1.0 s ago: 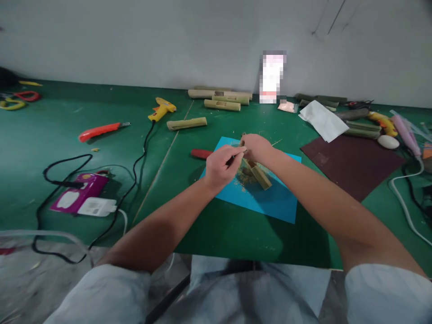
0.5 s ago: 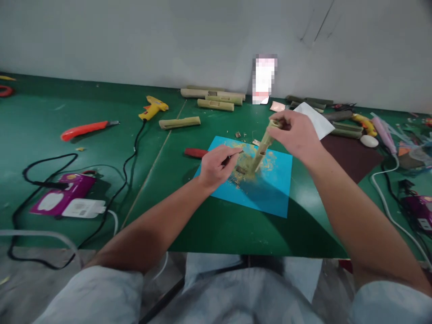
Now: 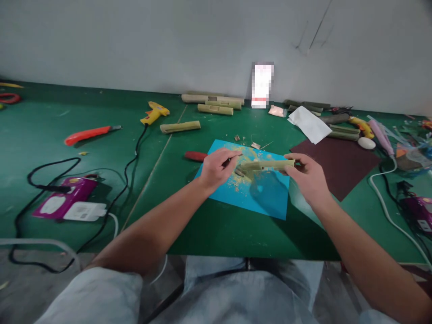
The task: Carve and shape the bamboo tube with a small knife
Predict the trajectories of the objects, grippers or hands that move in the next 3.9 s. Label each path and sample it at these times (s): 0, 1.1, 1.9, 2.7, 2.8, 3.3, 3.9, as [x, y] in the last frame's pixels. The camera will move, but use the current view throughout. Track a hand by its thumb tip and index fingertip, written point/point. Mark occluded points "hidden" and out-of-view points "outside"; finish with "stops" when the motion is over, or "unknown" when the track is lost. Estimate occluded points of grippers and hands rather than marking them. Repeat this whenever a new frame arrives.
notched green bamboo tube: [269, 167] [232, 128] [236, 141] [246, 140] [249, 141] [254, 170] [251, 170]
small thin carving tool: [236, 155] [203, 133] [209, 137] [213, 139] [215, 138] [233, 151] [233, 156]
left hand: [237, 157]/[242, 155] [203, 136]/[207, 133] [210, 139]/[215, 136] [215, 141]/[219, 138] [215, 141]/[219, 139] [234, 153]/[238, 154] [236, 157]/[239, 157]
right hand: [285, 166]/[286, 157] [239, 126]/[236, 111] [242, 136]/[240, 122] [251, 140]/[252, 124] [253, 141]/[256, 125] [269, 176]/[274, 171] [262, 180]/[266, 179]

